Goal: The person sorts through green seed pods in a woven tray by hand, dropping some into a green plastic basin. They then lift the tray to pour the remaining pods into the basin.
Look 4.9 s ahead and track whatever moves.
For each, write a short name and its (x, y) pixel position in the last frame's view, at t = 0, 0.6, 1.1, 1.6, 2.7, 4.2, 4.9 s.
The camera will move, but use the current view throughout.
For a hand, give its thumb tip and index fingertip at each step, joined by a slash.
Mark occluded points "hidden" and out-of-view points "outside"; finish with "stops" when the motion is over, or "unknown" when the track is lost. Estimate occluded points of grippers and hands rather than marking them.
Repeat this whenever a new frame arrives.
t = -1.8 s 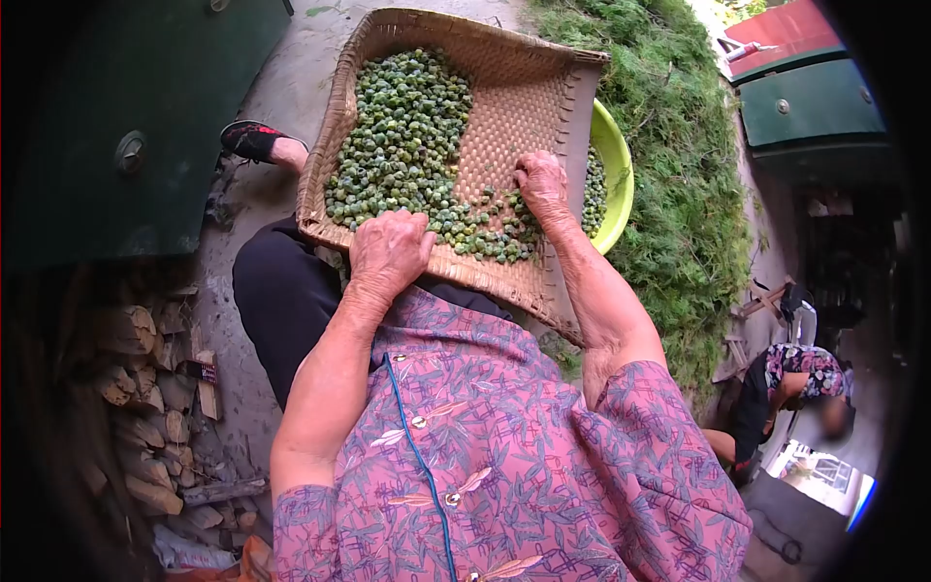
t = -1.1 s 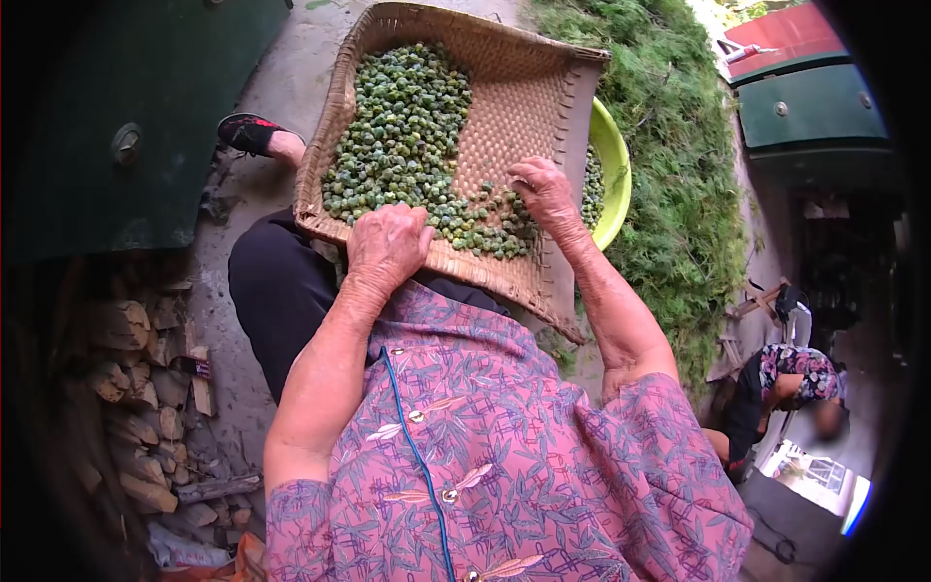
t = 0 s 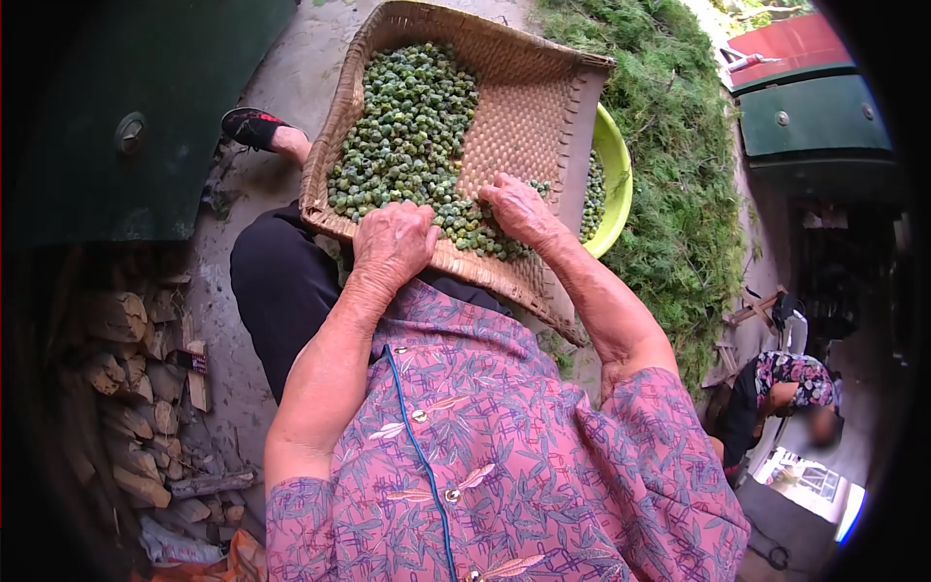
right hand: (497, 204)/(488, 199) (606, 195)/(597, 182) (479, 198)/(483, 194) (516, 176)/(519, 172) (524, 179)/(520, 172) (538, 197)/(528, 185) (524, 197)/(525, 187)

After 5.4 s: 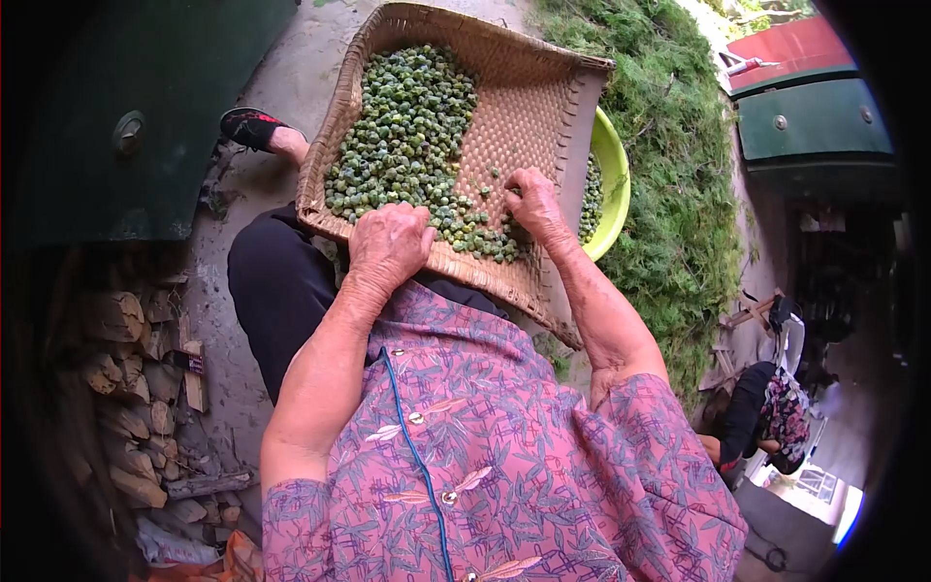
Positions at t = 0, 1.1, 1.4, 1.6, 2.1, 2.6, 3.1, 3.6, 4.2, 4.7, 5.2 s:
right hand: (509, 195)/(507, 188) (489, 190)/(487, 179) (582, 188)/(584, 174) (589, 209)/(590, 193) (513, 214)/(514, 204) (576, 194)/(577, 185) (520, 207)/(517, 201) (493, 202)/(494, 192) (486, 188)/(482, 175) (482, 182)/(474, 169) (479, 189)/(476, 177)

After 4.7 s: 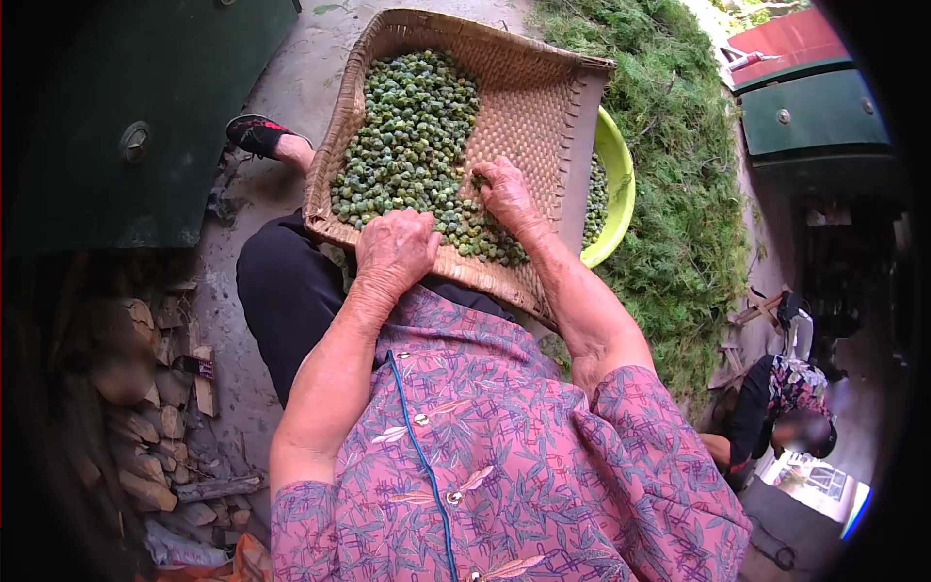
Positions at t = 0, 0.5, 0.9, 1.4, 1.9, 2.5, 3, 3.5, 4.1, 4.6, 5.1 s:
small bunch of green seed pods: (477, 179) (482, 186) (566, 176) hidden hidden hidden hidden hidden hidden hidden hidden
green seed pod: hidden hidden hidden hidden hidden (514, 216) (454, 221) (451, 222) hidden hidden hidden
left hand: (436, 236)/(422, 232) (436, 237)/(422, 233) (436, 238)/(421, 232) (435, 237)/(424, 226) (434, 237)/(426, 224) (442, 233)/(431, 226) (450, 228)/(446, 221) (449, 227)/(445, 218) (463, 240)/(457, 225) (459, 250)/(462, 234) (461, 251)/(456, 240)
right hand: (486, 185)/(478, 172) (483, 192)/(481, 181) (566, 182)/(563, 169) (551, 234)/(550, 220) (596, 219)/(596, 202) (515, 224)/(514, 208) (458, 234)/(458, 209) (460, 227)/(456, 218) (590, 244)/(589, 243) (560, 248)/(560, 241) (550, 231)/(549, 225)

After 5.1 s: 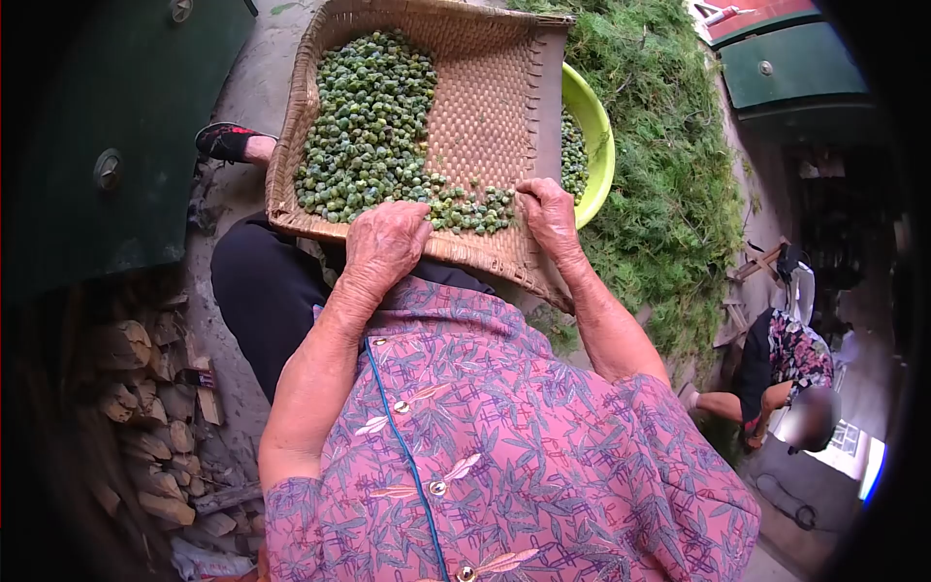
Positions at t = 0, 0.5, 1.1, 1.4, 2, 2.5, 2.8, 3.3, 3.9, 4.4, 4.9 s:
green seed pod: hidden hidden hidden hidden hidden (493, 202) (496, 196) (470, 202) hidden hidden hidden
left hand: (427, 226)/(421, 215) (428, 227)/(418, 221) (428, 224)/(415, 226) (426, 223)/(415, 226) (427, 224)/(414, 227) (429, 223)/(413, 227) (436, 219)/(435, 202) (455, 211)/(460, 201) (452, 216)/(455, 200) (456, 221)/(457, 202) (367, 190)/(366, 166)
right hand: (522, 195)/(521, 189) (515, 180)/(512, 175) (597, 243)/(598, 238) (524, 226)/(527, 220) (520, 192)/(515, 188) (502, 203)/(498, 195) (497, 199)/(497, 196) (483, 207)/(478, 201) (589, 261)/(587, 255) (545, 217)/(543, 210) (510, 195)/(510, 192)

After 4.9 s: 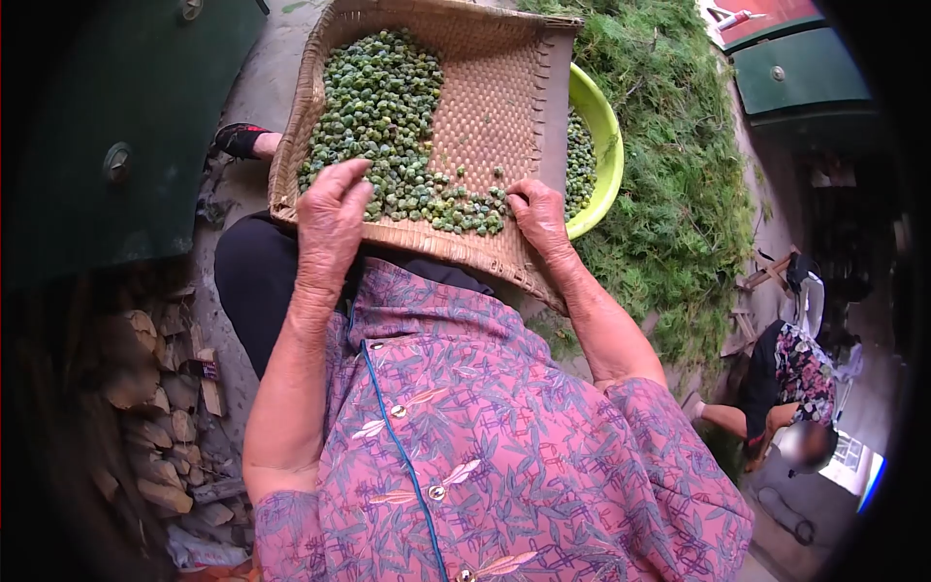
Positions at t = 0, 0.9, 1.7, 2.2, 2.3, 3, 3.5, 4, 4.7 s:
left hand: (366, 187)/(366, 164) (304, 177)/(274, 144) stops
right hand: (514, 195)/(513, 192) (563, 179)/(561, 169) (533, 184)/(535, 175) (511, 216)/(505, 199) (509, 213)/(502, 198) (584, 186)/(582, 175) (477, 231)/(479, 205) (477, 225)/(479, 202) (485, 226)/(483, 206)

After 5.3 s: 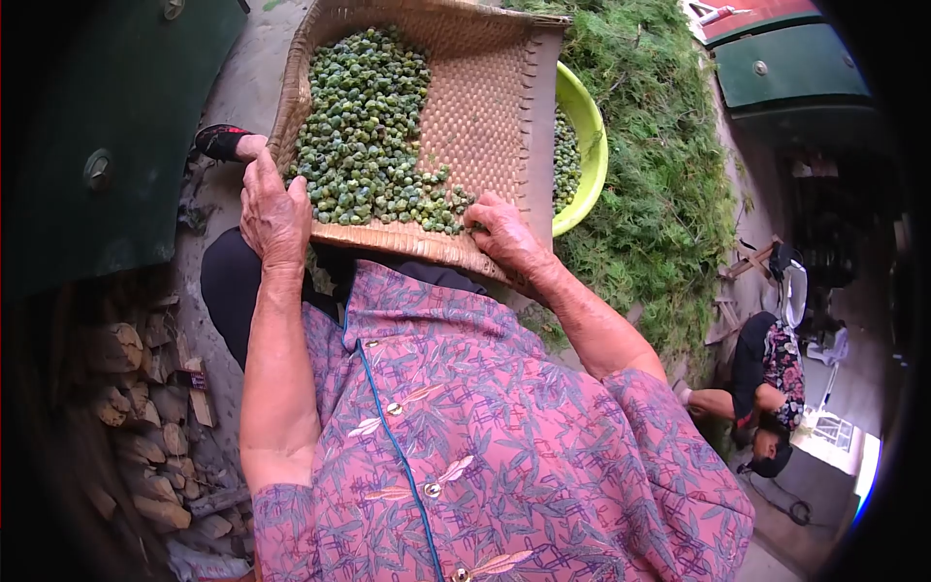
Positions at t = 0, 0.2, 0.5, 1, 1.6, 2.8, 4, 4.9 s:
small bunch of green seed pods: (474, 226) (519, 203) (559, 179) hidden hidden hidden hidden hidden
right hand: (477, 231)/(472, 223) (513, 210)/(511, 198) (571, 183)/(569, 167) (466, 214)/(454, 186) (475, 217)/(466, 204) (475, 171)/(473, 156) (448, 182)/(440, 169) (427, 181)/(428, 173)

